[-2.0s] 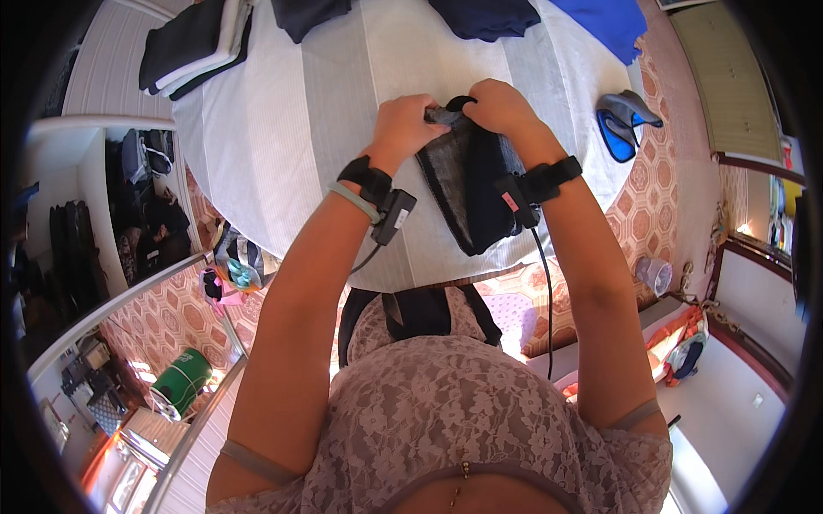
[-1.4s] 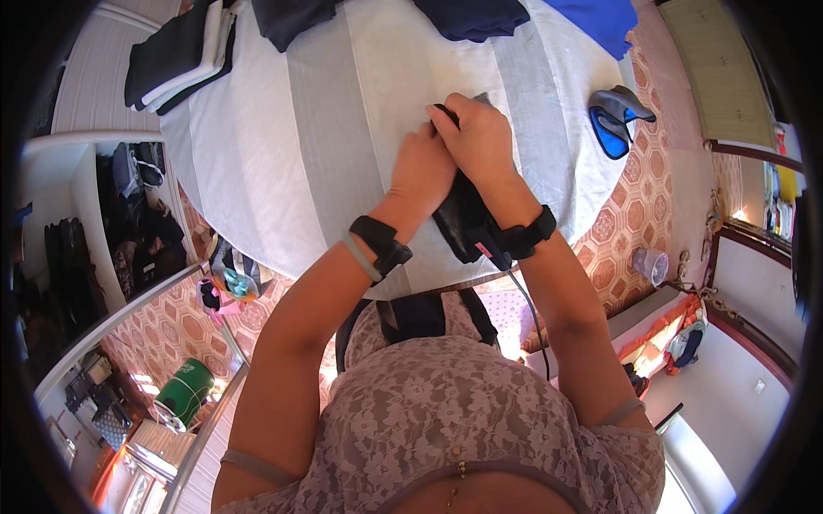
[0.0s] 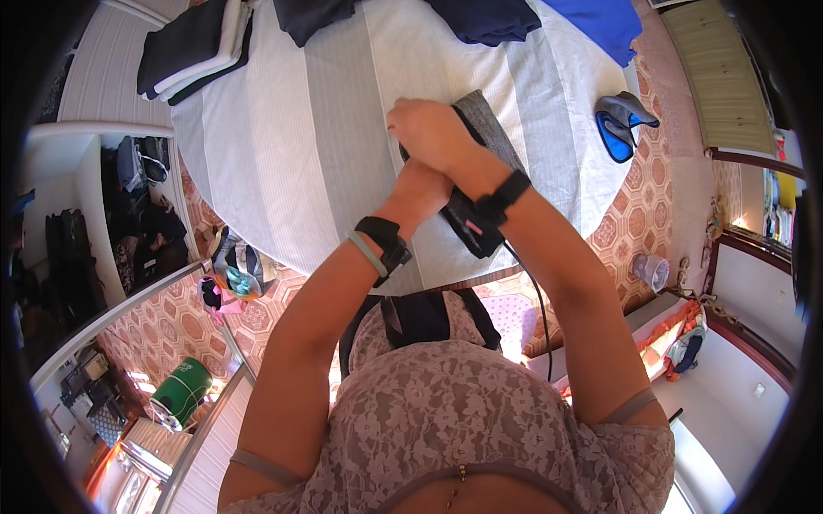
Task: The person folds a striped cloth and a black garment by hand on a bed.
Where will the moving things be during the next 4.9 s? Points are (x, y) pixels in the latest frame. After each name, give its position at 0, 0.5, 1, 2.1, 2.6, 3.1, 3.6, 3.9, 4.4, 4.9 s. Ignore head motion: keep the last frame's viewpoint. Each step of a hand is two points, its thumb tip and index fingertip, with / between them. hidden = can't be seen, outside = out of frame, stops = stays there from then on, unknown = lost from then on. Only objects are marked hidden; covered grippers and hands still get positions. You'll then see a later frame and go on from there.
black and gray striped cloth: (478, 148) (482, 156) (466, 159) (477, 170) (474, 167) (474, 177) (472, 180) (432, 191) (406, 177) (396, 180)
left hand: (448, 183)/(452, 166) (464, 194)/(472, 174) (477, 168)/(479, 150) (482, 241)/(499, 214) (478, 233)/(493, 201) (462, 137)/(477, 110) (474, 136)/(454, 128) (338, 134)/(354, 138) (322, 142)/(344, 170) (309, 150)/(317, 163)
right hand: (398, 129)/(399, 127) (394, 161)/(400, 160) (473, 221)/(489, 181) (464, 258)/(467, 241) (479, 205)/(490, 175) (478, 214)/(508, 181) (513, 212)/(506, 206) (517, 181)/(509, 176) (478, 141)/(462, 159) (466, 126)/(461, 134)

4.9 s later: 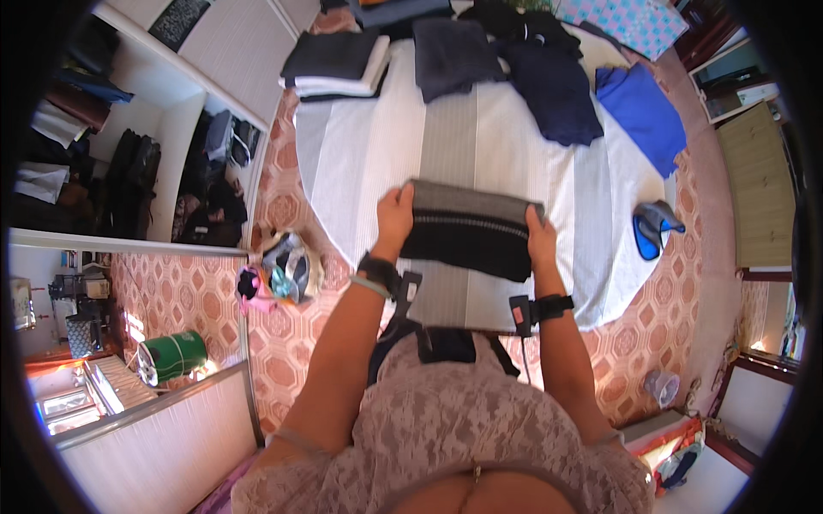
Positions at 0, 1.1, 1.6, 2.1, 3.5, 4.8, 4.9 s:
black and gray striped cloth: (469, 231) (476, 200) (406, 152) outside outside stops
black jacket with white piping: (517, 23) (517, 23) (517, 23) (517, 23) (517, 23) outside (685, 62)
left hand: (410, 186)/(410, 199) (418, 208)/(419, 183) (386, 176)/(385, 152) (365, 213)/(367, 188) (360, 219)/(365, 192) (410, 246)/(408, 219) (421, 241)/(411, 208)
right hand: (532, 205)/(526, 211) (539, 200)/(537, 185) (465, 167)/(442, 159) outside (585, 110)/(582, 108) unknown

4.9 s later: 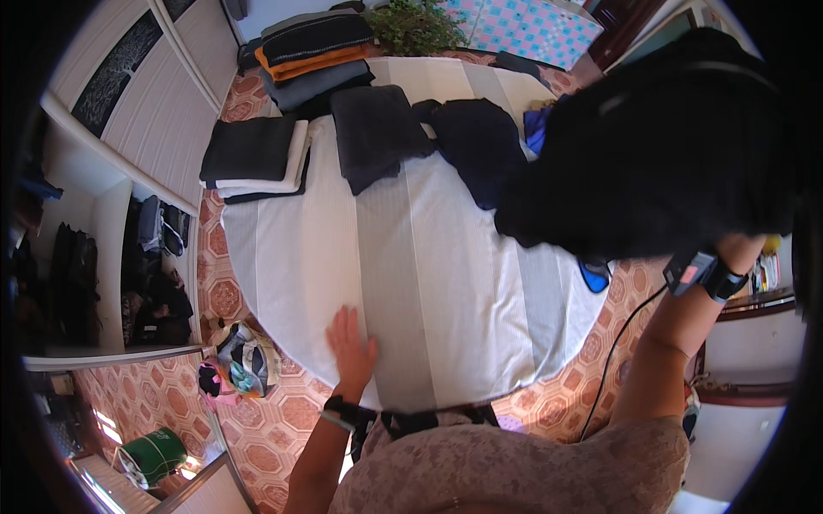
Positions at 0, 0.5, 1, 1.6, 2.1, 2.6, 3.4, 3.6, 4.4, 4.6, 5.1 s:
black jacket with white piping: (649, 148) (546, 415) (373, 311) (392, 301) (394, 285) (401, 294) (401, 294) (401, 294) (401, 294) (401, 294) (392, 294)
gray and blue ironing mitt: (594, 274) (594, 274) (594, 274) (603, 257) (641, 452) outside hidden hidden hidden hidden hidden
left hand: (378, 339)/(361, 310) (467, 430)/(482, 369) (369, 347)/(362, 328) (375, 356)/(371, 343) (376, 297)/(371, 302) (465, 379)/(464, 361) (393, 448)/(386, 426) (367, 462)/(365, 447) (315, 359)/(316, 347) (344, 342)/(331, 319) (303, 283)/(296, 265)
right hand: (769, 134)/(757, 105) (593, 345)/(625, 254) (566, 286)/(564, 279) (614, 237)/(610, 238) (620, 457)/(627, 447) outside outside outside (494, 388)/(499, 372) (490, 332)/(505, 315) (440, 317)/(440, 305)

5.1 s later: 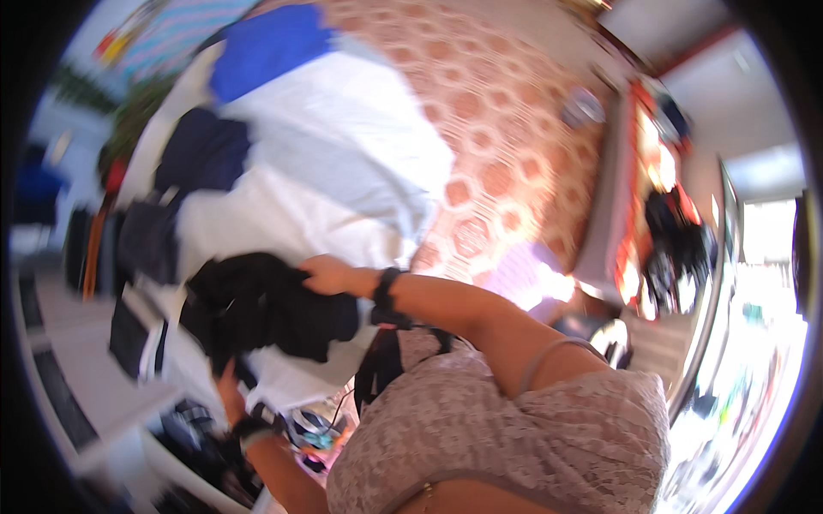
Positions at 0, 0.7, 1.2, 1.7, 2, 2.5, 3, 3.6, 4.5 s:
black jacket with white piping: (264, 308) (312, 320) (265, 277) (95, 349) (73, 389) (172, 324) (90, 350) (247, 280) (244, 280)
left hand: (227, 364)/(218, 357) (272, 317)/(284, 295) (191, 334)/(180, 318) unknown
right hand: (304, 284)/(299, 273) (296, 307)/(268, 284) (304, 176)/(280, 149) unknown

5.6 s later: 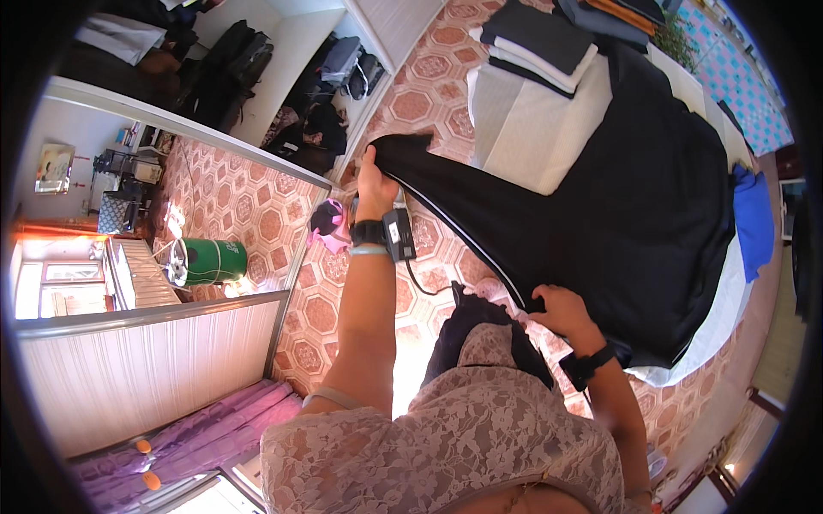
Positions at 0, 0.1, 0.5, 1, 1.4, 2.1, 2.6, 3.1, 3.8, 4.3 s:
black jacket with white piping: (624, 218) (629, 215) (635, 222) (653, 242) (638, 242) (643, 234) (644, 210) (646, 198) (629, 217) (631, 236)
left hand: (369, 145)/(381, 139) (373, 137)/(386, 130) (342, 138)/(356, 130) (642, 102)/(619, 72) (526, 281)/(530, 256) (509, 298)/(524, 265) (522, 301)/(540, 269) (520, 309)/(536, 282) (540, 235)/(547, 223) (556, 217)/(553, 206)
right hand: (532, 317)/(536, 298) (528, 314)/(539, 299) (519, 308)/(521, 277) (516, 323)/(510, 285) (601, 302)/(600, 286) (702, 223)/(704, 210) (582, 203)/(586, 203) (555, 188)/(552, 173) (683, 213)/(686, 204) (689, 246)/(702, 242)

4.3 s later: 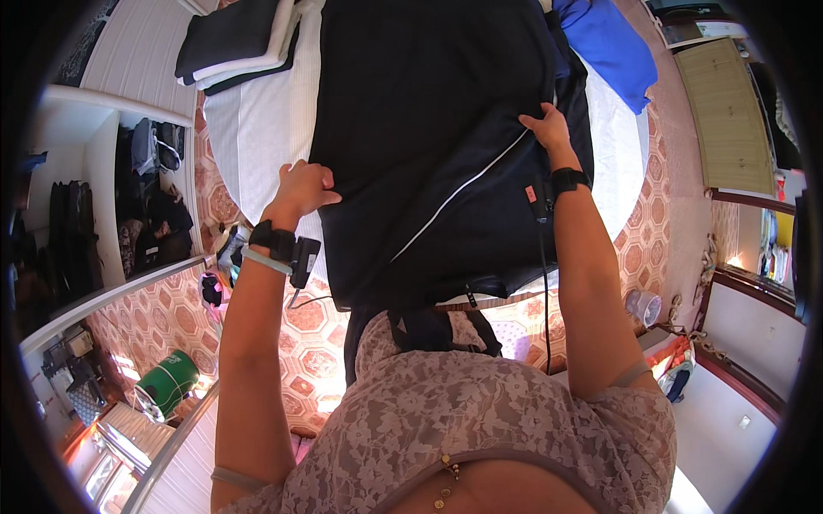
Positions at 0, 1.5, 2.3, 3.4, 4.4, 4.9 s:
black jacket with white piping: (437, 154) (438, 155) (444, 154) (482, 169) (511, 126) (511, 126)
folded navy garment: hidden hidden hidden hidden (502, 11) outside
left hand: (333, 198)/(326, 188) (372, 248)/(349, 188) (337, 259)/(333, 236) (501, 281)/(501, 255) (540, 275)/(528, 249) (541, 277)/(529, 248)
right hand: (529, 116)/(546, 103) (542, 69)/(541, 66) (585, 139)/(597, 137) (607, 137)/(587, 132) (510, 27)/(497, 35) outside

